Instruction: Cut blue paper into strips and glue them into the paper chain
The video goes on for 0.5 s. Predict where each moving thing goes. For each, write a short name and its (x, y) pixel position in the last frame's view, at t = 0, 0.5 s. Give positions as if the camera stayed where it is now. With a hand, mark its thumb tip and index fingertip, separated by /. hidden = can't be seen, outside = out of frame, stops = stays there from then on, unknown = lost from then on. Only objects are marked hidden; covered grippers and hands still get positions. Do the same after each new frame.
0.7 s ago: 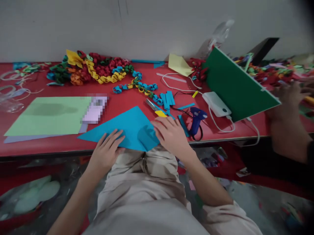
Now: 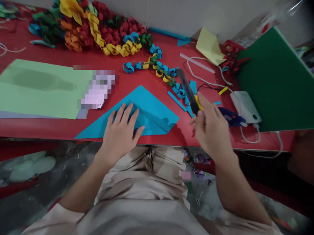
large blue paper sheet: (137, 114) (137, 108)
yellow utility knife: (192, 98) (178, 115)
left hand: (143, 127)/(139, 110) (147, 136)/(148, 120)
right hand: (197, 113)/(194, 95) (182, 123)/(173, 109)

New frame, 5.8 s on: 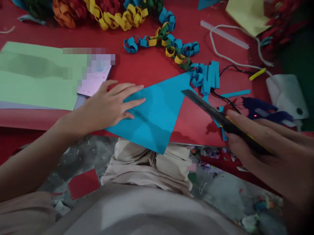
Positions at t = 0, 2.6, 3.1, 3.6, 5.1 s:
large blue paper sheet: (152, 112) (157, 107) (158, 109) (161, 110) (161, 116)
yellow utility knife: hidden hidden hidden (212, 137) (162, 93)
left hand: (134, 114)/(146, 102) (140, 107)/(149, 93) (140, 108)/(149, 93) (142, 108)/(154, 93) (152, 159)/(144, 115)

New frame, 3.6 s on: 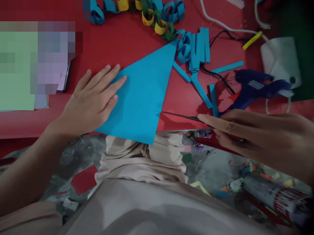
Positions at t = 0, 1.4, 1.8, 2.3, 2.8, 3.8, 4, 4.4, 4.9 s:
large blue paper sheet: (140, 97) (134, 82) stops
small blue paper piece: hidden (140, 137) (136, 133) (138, 126) (133, 127) (114, 113) (120, 103) (101, 116) (117, 117)
yellow utility knife: (201, 121) (141, 75) (141, 75) (141, 75) (141, 75) (141, 75) (136, 71) (194, 91) (162, 114)
left hand: (119, 97)/(132, 76) (118, 162)/(114, 105) (128, 136)/(129, 128) (121, 135)/(128, 116) (114, 131)/(122, 127) (95, 92)/(99, 80) (115, 98)/(109, 69) (101, 136)/(111, 127) (102, 141)/(111, 134)
right hand: (231, 133)/(205, 133) (171, 151)/(163, 146) (145, 138)/(146, 124) (143, 124)/(146, 119) (151, 122)/(154, 133) (158, 90)/(156, 90) (146, 80)/(138, 66) (203, 107)/(203, 86) (173, 120)/(161, 113)

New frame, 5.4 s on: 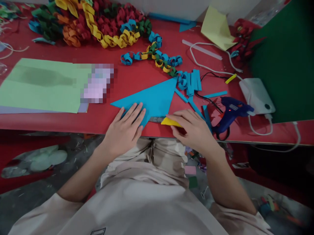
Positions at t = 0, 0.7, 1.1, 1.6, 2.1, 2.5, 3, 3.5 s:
large blue paper sheet: (153, 100) (153, 100) (153, 100) (153, 100) (153, 100) (153, 100) (142, 101) (140, 127)
small blue paper piece: (140, 119) (142, 120) (143, 119) (143, 115) (132, 124) (132, 124) (97, 120) (99, 106)
yellow utility knife: (168, 121) (163, 117) (157, 113) (148, 98) (155, 91) (155, 91) (156, 85) (149, 104)
left hand: (141, 127)/(147, 110) (142, 127)/(147, 111) (142, 127)/(147, 110) (142, 127)/(146, 108) (95, 107)/(92, 93) (111, 122)/(107, 102) (88, 131)/(85, 116) (96, 125)/(100, 112)
right hand: (174, 125)/(167, 117) (169, 121)/(163, 113) (162, 116)/(157, 108) (154, 103)/(151, 95) (161, 97)/(158, 89) (161, 97)/(159, 88) (159, 95)/(158, 85) (160, 138)/(149, 131)

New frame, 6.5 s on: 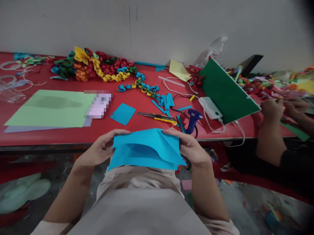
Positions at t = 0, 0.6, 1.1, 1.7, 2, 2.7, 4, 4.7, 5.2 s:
large blue paper sheet: (146, 150) (139, 133) (147, 132) (140, 134) (138, 134) (140, 141) (137, 121) (135, 129) (135, 131)
left hand: (118, 144)/(128, 133) (120, 144)/(122, 130) (121, 146)/(125, 148) (129, 134)/(117, 122) (129, 133)/(117, 117) (121, 132)/(119, 125) (114, 133)/(115, 133) (126, 131)/(128, 129) (127, 130)/(134, 123)
right hand: (173, 144)/(163, 132) (170, 153)/(161, 139) (174, 149)/(166, 151) (163, 136)/(169, 122) (156, 129)/(164, 111) (160, 131)/(159, 124) (164, 130)/(158, 130) (145, 136)/(144, 133) (141, 132)/(137, 123)

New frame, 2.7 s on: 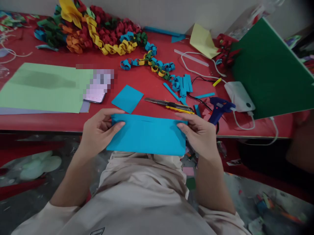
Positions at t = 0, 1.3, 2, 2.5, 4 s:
large blue paper sheet: (147, 135) (144, 110) (141, 119) stops
left hand: (124, 124)/(121, 114) (114, 125)/(116, 125) (130, 122)/(133, 119) (131, 120)/(140, 111) (129, 117)/(123, 106)
right hand: (176, 125)/(174, 116) (181, 124)/(174, 125) (154, 129)/(152, 124) (148, 124)/(144, 112) (163, 119)/(168, 107)

